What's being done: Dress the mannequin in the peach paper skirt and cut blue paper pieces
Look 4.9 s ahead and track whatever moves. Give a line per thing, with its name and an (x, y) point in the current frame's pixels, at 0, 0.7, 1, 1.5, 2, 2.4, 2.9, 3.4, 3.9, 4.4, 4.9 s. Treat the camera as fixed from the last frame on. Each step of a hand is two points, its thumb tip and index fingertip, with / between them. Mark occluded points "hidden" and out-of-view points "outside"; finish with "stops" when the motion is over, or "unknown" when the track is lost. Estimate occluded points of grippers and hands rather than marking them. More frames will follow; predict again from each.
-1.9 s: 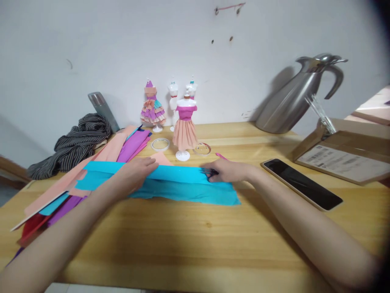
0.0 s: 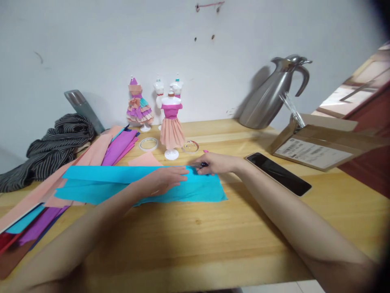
blue crepe paper sheet: (140, 182) (121, 183) (120, 186) (121, 186) (119, 187) (120, 186) (115, 182) stops
small blue-handled snips: (200, 166) (196, 173) (217, 184) (222, 195) (222, 194) (222, 191) (224, 163) (217, 162) (217, 160) (217, 160) (219, 158)
left hand: (180, 186)/(188, 181) (172, 194)/(181, 180) (187, 204)/(189, 204) (216, 245)/(210, 212) (208, 212)/(205, 208) (200, 190)/(200, 195) (197, 174)/(194, 174) (200, 168)/(197, 169) stops
right hand: (198, 175)/(204, 172) (194, 173)/(201, 185) (215, 188)/(217, 194) (218, 197)/(228, 201) (217, 195)/(228, 200) (221, 189)/(229, 197) (221, 173)/(217, 172) (214, 170)/(214, 171) (214, 167)/(214, 169) (212, 168)/(212, 171) (217, 168)/(220, 167)

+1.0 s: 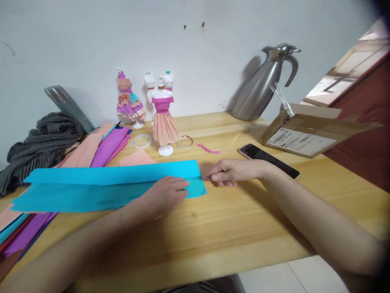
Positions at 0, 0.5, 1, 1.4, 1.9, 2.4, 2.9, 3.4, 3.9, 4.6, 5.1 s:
blue crepe paper sheet: (113, 186) (114, 186) (113, 187) (113, 186) (107, 183) (110, 183) (111, 182) (111, 183) (110, 183) (110, 182) (108, 179)
small blue-handled snips: (211, 177) (217, 187) (217, 187) (217, 183) (218, 156) (211, 155) (211, 153) (211, 154) (213, 151) (204, 154) (204, 151)
left hand: (183, 199)/(185, 199) (213, 237)/(206, 205) (204, 205)/(201, 201) (196, 184)/(196, 189) (192, 168)/(189, 169) (195, 163)/(192, 164) (195, 164)/(194, 164) (196, 164)/(194, 164) (194, 163)/(191, 164) (196, 163)/(186, 161) (179, 166)/(178, 165)
right hand: (210, 182)/(213, 187) (213, 190)/(223, 193) (212, 188)/(223, 192) (215, 182)/(224, 189) (215, 166)/(211, 165) (209, 164)/(209, 165) (208, 161)/(208, 163) (207, 162)/(207, 165) (211, 161)/(215, 160) (196, 161)/(206, 161) (199, 157)/(209, 156)

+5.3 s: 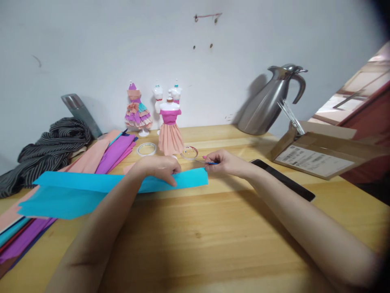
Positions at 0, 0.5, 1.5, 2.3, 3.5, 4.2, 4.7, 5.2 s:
blue crepe paper sheet: (111, 186) (115, 187) (126, 186) (121, 184) (111, 186) stops
left hand: (173, 183)/(169, 178) (169, 182)/(168, 178) (118, 195)/(116, 201) (149, 168)/(148, 171) (189, 168)/(185, 170) stops
right hand: (205, 169)/(214, 170) (205, 170)/(214, 171) (204, 173)/(212, 174) (205, 166)/(213, 168) (213, 167)/(227, 169) (210, 167)/(223, 170) stops

